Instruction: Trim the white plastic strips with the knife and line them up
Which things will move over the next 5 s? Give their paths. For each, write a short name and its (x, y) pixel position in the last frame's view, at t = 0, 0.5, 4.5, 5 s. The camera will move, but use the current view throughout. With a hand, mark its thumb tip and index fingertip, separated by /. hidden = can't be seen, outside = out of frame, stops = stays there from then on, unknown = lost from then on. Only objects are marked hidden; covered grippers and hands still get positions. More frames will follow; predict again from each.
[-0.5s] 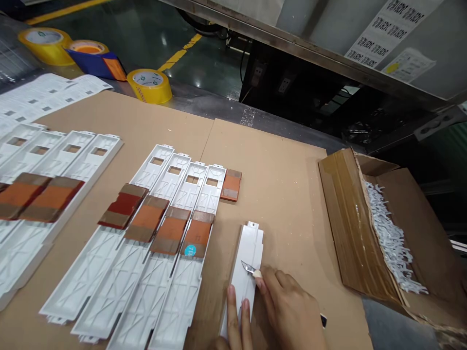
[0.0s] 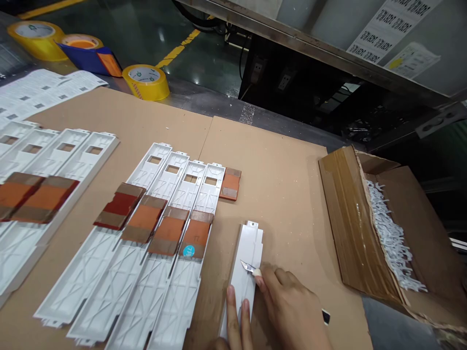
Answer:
craft knife with cream handle: (258, 273) (279, 277) (293, 275) (286, 283)
right hand: (263, 276)/(262, 275) (283, 283)/(269, 270) (290, 280)/(278, 258) unknown

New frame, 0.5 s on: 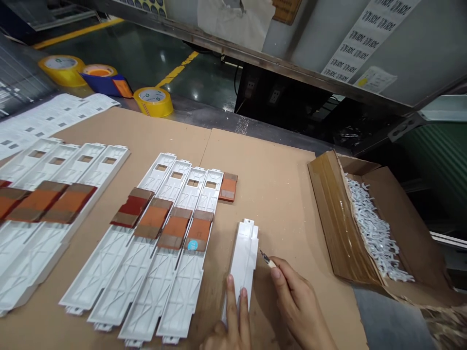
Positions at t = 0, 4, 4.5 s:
craft knife with cream handle: (273, 266) (285, 263) (279, 272)
right hand: (276, 269)/(264, 261) (281, 264)/(271, 249) unknown

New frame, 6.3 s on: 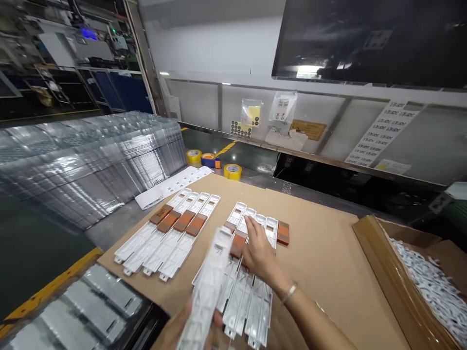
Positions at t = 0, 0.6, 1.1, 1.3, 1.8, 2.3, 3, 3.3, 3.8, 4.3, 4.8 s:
white plastic strip with square hole: (214, 278) (208, 265) (236, 275) (236, 285) (244, 301) (246, 314) (239, 341) (243, 344) outside outside outside
orange block with taped ends: (283, 232) (271, 251) (254, 278) (238, 297) (247, 314) (247, 326) outside outside outside outside outside
right hand: (245, 245)/(240, 223) (267, 236)/(266, 220) (266, 293)/(254, 245) (251, 315)/(233, 264) (253, 289)/(261, 255) (251, 278)/(249, 270) (245, 294)/(241, 295) (249, 299)/(251, 291) (250, 303)/(251, 290) (244, 304)/(240, 304) (260, 296)/(246, 296)

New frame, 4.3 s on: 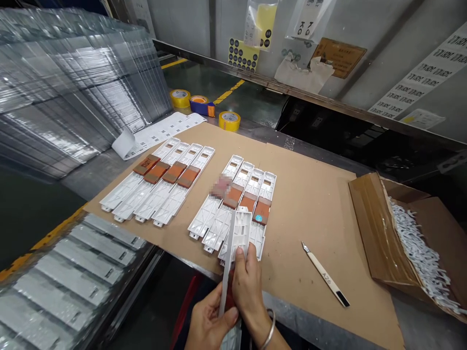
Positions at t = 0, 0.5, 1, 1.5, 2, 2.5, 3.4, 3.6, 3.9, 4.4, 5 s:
white plastic strip with square hole: (233, 284) (239, 285) (235, 278) (234, 281) (234, 281) (235, 284) (234, 294) (234, 296) (233, 291) (239, 284) (236, 287)
orange block with taped ends: (231, 290) (239, 294) (235, 285) (235, 289) (234, 288) (234, 291) (234, 303) (234, 307) (233, 297) (238, 288) (238, 290)
left hand: (237, 309)/(237, 276) (230, 307)/(239, 273) (231, 294)/(234, 264) (232, 299)/(235, 267) (231, 298)/(234, 266) (239, 308)/(241, 273) (243, 315)/(240, 278) (242, 320)/(242, 282) (229, 304)/(233, 277) (232, 294)/(236, 265) (234, 294)/(237, 267)
right hand: (241, 247)/(236, 246) (258, 242)/(242, 241) (231, 311)/(242, 258) (234, 309)/(240, 264) (239, 307)/(239, 263) (242, 252)/(242, 244) (245, 249)/(241, 266) (244, 251)/(241, 264) (250, 247)/(236, 248) (235, 311)/(241, 263) (244, 305)/(240, 265)

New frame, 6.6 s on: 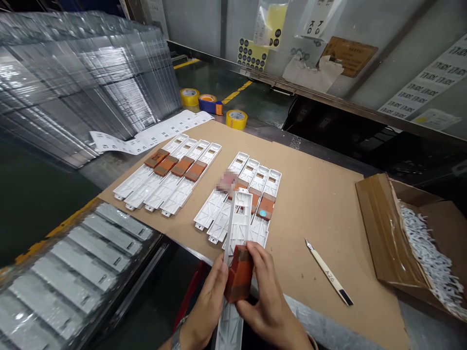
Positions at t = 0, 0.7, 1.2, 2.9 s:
white plastic strip with square hole: (233, 270) (238, 271) (241, 274) (201, 183)
orange block with taped ends: (239, 273) (242, 274) (242, 280) (206, 172)
left hand: (224, 265)/(230, 249) (239, 276)/(243, 251) (248, 285)/(251, 256) (210, 181)/(204, 165)
right hand: (248, 293)/(250, 247) (240, 291)/(255, 240) (251, 235)/(248, 233) (206, 231)/(201, 228)

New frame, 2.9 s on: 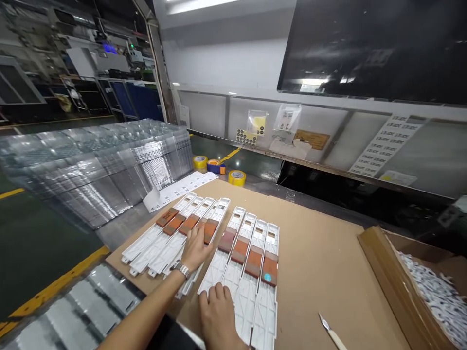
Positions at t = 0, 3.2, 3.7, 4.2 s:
craft knife with cream handle: (336, 337) (336, 337) (344, 338) (353, 338)
white plastic strip with several slots: hidden (318, 308) (315, 315) (312, 320)
left hand: (212, 240)/(207, 224) (313, 330)/(306, 309) unknown

